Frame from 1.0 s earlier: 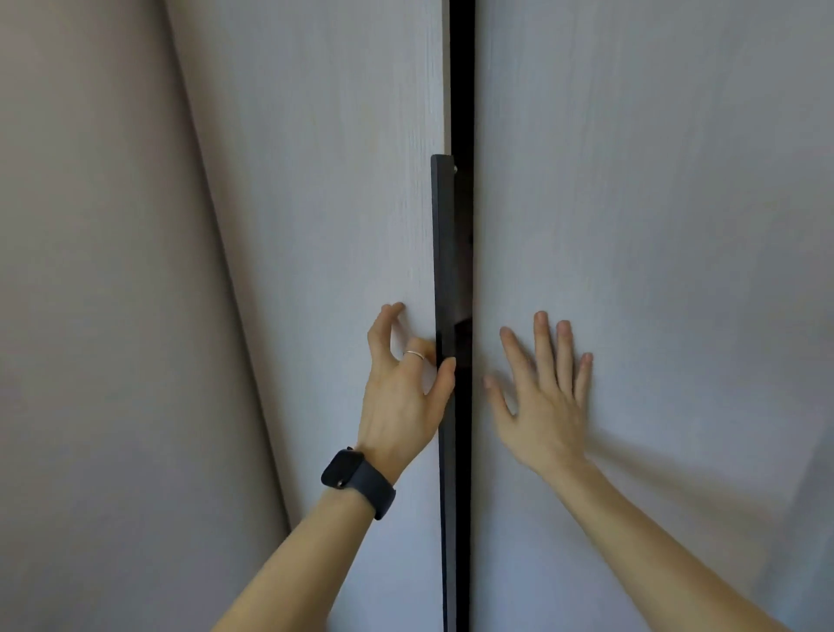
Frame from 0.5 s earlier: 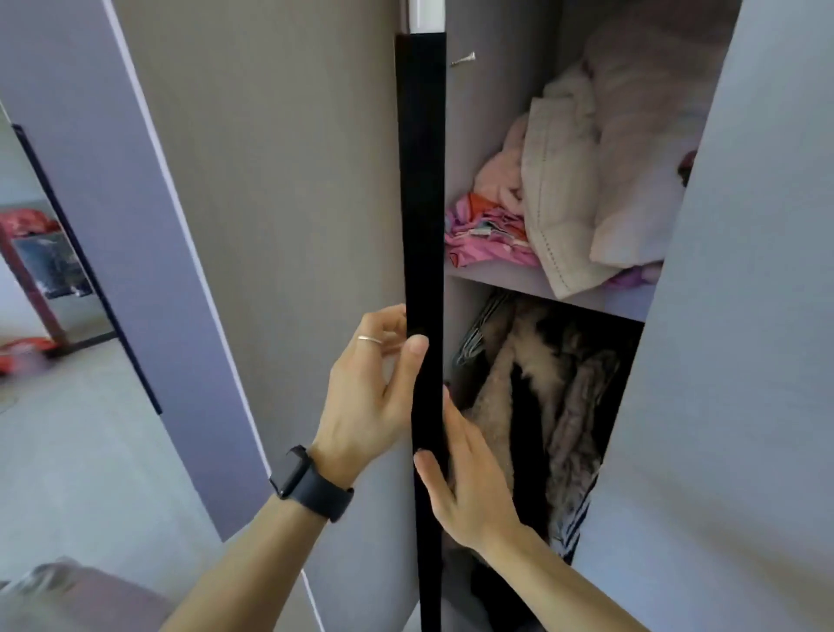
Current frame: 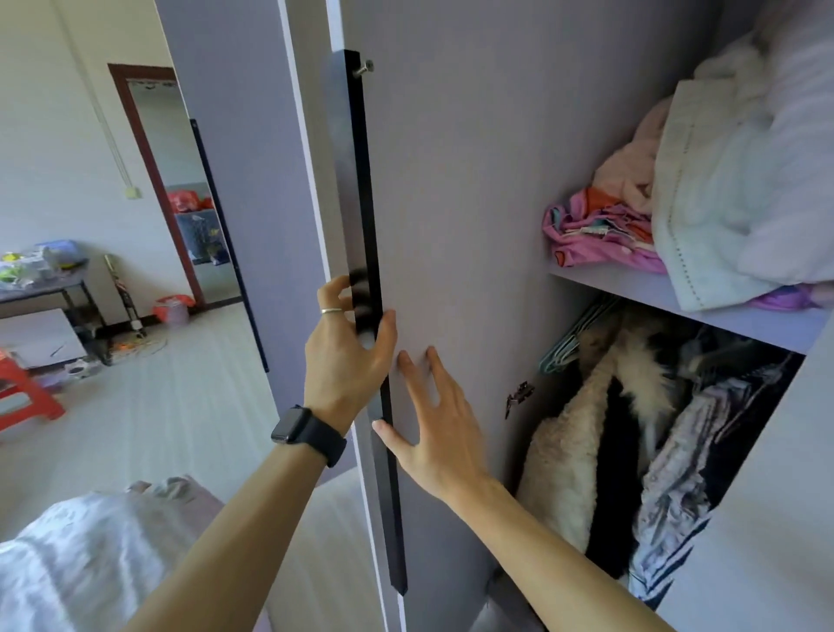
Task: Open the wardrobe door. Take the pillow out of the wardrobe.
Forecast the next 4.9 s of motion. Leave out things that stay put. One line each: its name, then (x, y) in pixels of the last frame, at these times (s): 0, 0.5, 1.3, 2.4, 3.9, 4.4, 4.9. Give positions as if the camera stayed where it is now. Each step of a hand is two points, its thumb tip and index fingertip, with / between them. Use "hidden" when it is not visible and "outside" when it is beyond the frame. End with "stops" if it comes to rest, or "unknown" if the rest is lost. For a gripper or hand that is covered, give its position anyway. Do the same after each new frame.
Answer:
wardrobe door with long black handle: (437, 313) (420, 303) (420, 303) (420, 303) (420, 303) (420, 303) hidden
plain pale wardrobe door: (775, 521) (775, 521) outside outside hidden hidden hidden
pink pillow with strawberry patch: (795, 156) (795, 156) (795, 156) (795, 156) (795, 156) (795, 156) outside
left hand: (390, 312)/(355, 279) (515, 404)/(512, 359) (823, 394)/(817, 385) outside outside (813, 161)/(811, 137) outside/(810, 39)
right hand: (372, 421)/(406, 351) (581, 451)/(600, 400) outside outside outside outside outside

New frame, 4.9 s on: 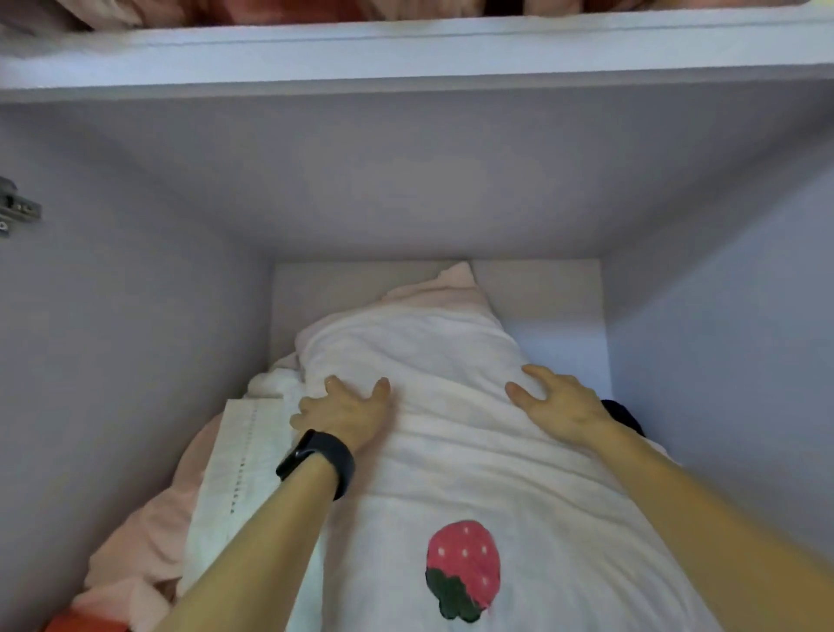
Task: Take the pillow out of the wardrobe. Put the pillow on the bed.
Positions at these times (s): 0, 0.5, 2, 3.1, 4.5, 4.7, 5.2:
left hand: (385, 376)/(330, 379) (414, 399)/(355, 375) unknown
right hand: (507, 382)/(524, 364) (490, 392)/(512, 366) unknown

